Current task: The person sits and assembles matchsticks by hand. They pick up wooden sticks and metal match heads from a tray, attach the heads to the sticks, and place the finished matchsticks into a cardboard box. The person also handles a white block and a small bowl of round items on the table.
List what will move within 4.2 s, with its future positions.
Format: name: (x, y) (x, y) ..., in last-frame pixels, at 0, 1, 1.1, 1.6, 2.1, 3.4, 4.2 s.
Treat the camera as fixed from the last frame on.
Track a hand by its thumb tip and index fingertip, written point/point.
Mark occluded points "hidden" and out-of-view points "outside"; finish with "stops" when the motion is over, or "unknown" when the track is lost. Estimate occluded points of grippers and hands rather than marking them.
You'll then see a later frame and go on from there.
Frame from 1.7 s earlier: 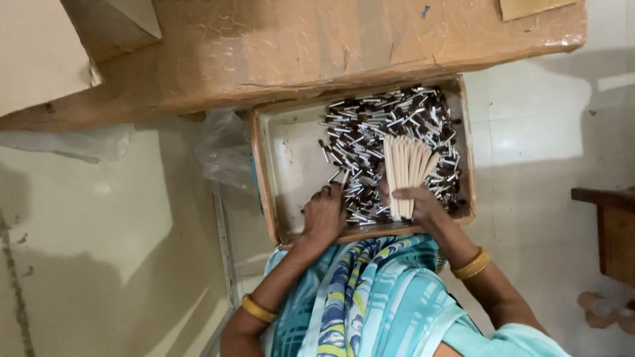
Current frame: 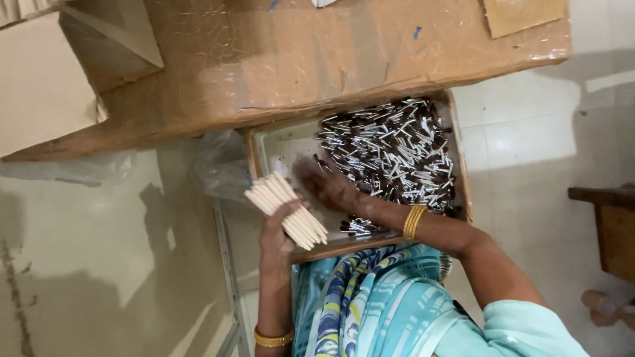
bundle of wooden sticks: (287, 210) (354, 252) (340, 223) (328, 201) (324, 194) stops
left hand: (293, 203)/(288, 186) (363, 261)/(375, 238) (356, 240)/(359, 215) (346, 207)/(340, 185) (334, 198)/(326, 180) (343, 198)/(337, 177) (337, 195)/(331, 181)
right hand: (324, 184)/(304, 167) (358, 239)/(356, 237) (347, 201)/(331, 201) (349, 195)/(344, 189) (361, 213)/(338, 207) (351, 182)/(349, 187) (354, 213)/(338, 202)

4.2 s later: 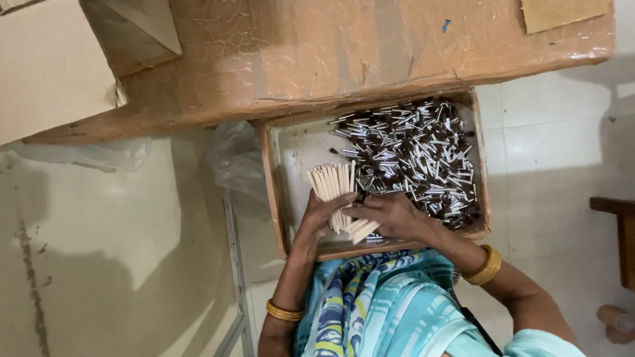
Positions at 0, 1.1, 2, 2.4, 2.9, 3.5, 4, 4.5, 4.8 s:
bundle of wooden sticks: (335, 194) (341, 204) (339, 207) (340, 210) (339, 213) (342, 213) (340, 213) (348, 211) (339, 217)
left hand: (349, 198)/(343, 184) (357, 209)/(351, 189) (353, 211)/(350, 197) (354, 213)/(351, 197) (353, 214)/(350, 199) (356, 219)/(352, 203) (352, 213)/(350, 204) stops
right hand: (366, 217)/(350, 205) (356, 199)/(361, 188) (373, 244)/(356, 225) (367, 207)/(372, 191) (376, 212)/(371, 208) (366, 206)/(367, 208) (366, 239)/(354, 225) (361, 205)/(362, 202) (374, 216)/(372, 211)

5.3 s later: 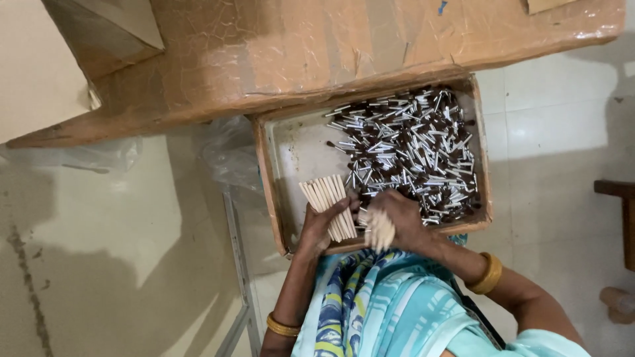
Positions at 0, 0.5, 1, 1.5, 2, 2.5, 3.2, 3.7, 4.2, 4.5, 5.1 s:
bundle of wooden sticks: (331, 206) (334, 210) (352, 205) (346, 221) (353, 222) (376, 198) (373, 206) (377, 195) (368, 196) (358, 217) (383, 183)
left hand: (346, 202)/(348, 192) (346, 217)/(349, 195) (355, 221)/(353, 193) (343, 225)/(347, 186) (344, 223)/(349, 194) (346, 216)/(349, 188) (348, 223)/(347, 184) (347, 218)/(347, 184) (351, 214)/(347, 198) (351, 217)/(355, 185) (356, 212)/(354, 181)
right hand: (363, 227)/(365, 214) (369, 218)/(366, 194) (363, 207)/(362, 197) (367, 233)/(355, 218) (365, 225)/(355, 218) (368, 208)/(367, 195) (362, 222)/(359, 204) (363, 203)/(362, 188) (357, 203)/(363, 185) (361, 217)/(359, 194) (368, 195)/(372, 181)

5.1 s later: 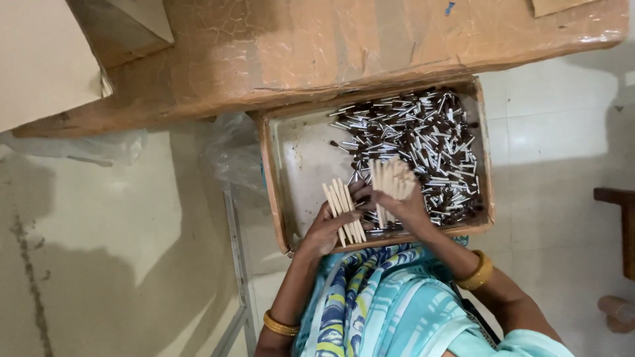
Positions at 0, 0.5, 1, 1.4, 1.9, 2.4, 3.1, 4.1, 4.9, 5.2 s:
bundle of wooden sticks: (389, 186) (375, 230) (398, 197) (368, 198) (361, 199) (354, 212) (404, 19) (413, 30) (550, 51) (500, 35)
left hand: (361, 214)/(360, 183) (352, 218)/(361, 192) (350, 214)/(360, 185) (354, 212)/(358, 201) (352, 221)/(355, 199) (352, 164)/(372, 147) (444, 44)/outside (443, 54)/outside (508, 119)/(527, 82) outside
right hand: (373, 197)/(377, 184) (375, 224)/(371, 205) (375, 206)/(379, 187) (363, 204)/(367, 185) (352, 210)/(354, 193) (345, 218)/(339, 193) (380, 77)/(384, 30) (378, 90)/(394, 8) (497, 40)/(509, 32) (472, 11)/(485, 17)

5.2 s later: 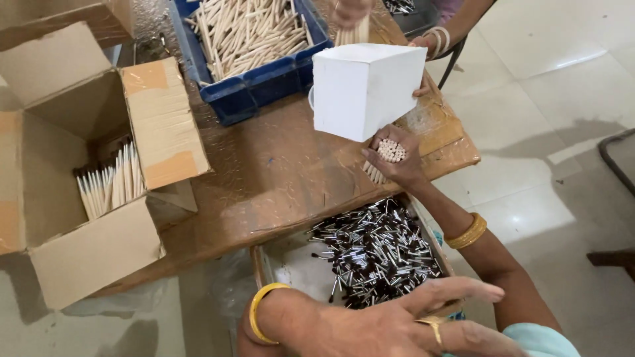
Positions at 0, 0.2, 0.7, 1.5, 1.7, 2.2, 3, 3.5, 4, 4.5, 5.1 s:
bundle of wooden sticks: (386, 157) (387, 157) (391, 153) (388, 154) (388, 145) (400, 147) (401, 154) (398, 94) (379, 66) (406, 121) (426, 96)
white box cover: (365, 89) (365, 89) (365, 89) (365, 89) (365, 89) (365, 89) (347, 66) (228, 40) (255, 35) (314, 48) (278, 53)
small white bowl: (312, 97) (312, 97) (312, 97) (312, 97) (312, 97) (312, 97) (312, 97) (312, 97) (312, 97) (351, 94) (347, 107)
left hand: outside outside (376, 225)/(370, 223) (285, 146)/(276, 128) (283, 149)/(270, 131) (291, 137)/(274, 128) (326, 139)/(286, 89) (223, 128)/(234, 112) (248, 104)/(235, 88) (277, 109)/(294, 98) (288, 137)/(250, 118)
right hand: (364, 149)/(374, 150) (363, 152)/(372, 147) (366, 150)/(373, 145) (362, 151)/(372, 148) (365, 144)/(374, 138) (375, 150)/(384, 145) (379, 151)/(388, 146) (398, 68)/(408, 67) (374, 35)/(383, 35) (393, 94)/(378, 86) (424, 69)/(425, 66)

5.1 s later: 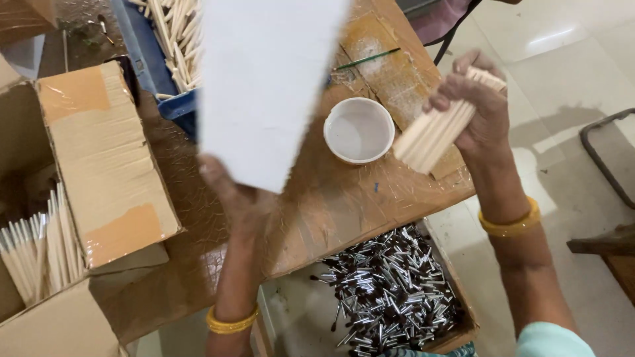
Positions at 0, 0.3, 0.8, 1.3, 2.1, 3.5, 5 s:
bundle of wooden sticks: (446, 121) (386, 110) (367, 119) (369, 121) (415, 89) (423, 266) (331, 323)
white box cover: (266, 84) (153, 101) (143, 118) (151, 115) (284, 100) (348, 146) (348, 146)
left hand: (273, 164)/(221, 144) (234, 177)/(151, 192) (241, 189)/(140, 219) (249, 192)/(147, 215) (219, 166)/(215, 132) (385, 299)/(406, 284) (351, 335)/(342, 314)
right hand: (446, 88)/(448, 84) (368, 88)/(380, 86) (336, 112)/(348, 104) (339, 113)/(351, 106) (426, 38)/(430, 38) (414, 308)/(419, 302) (351, 264)/(346, 269)

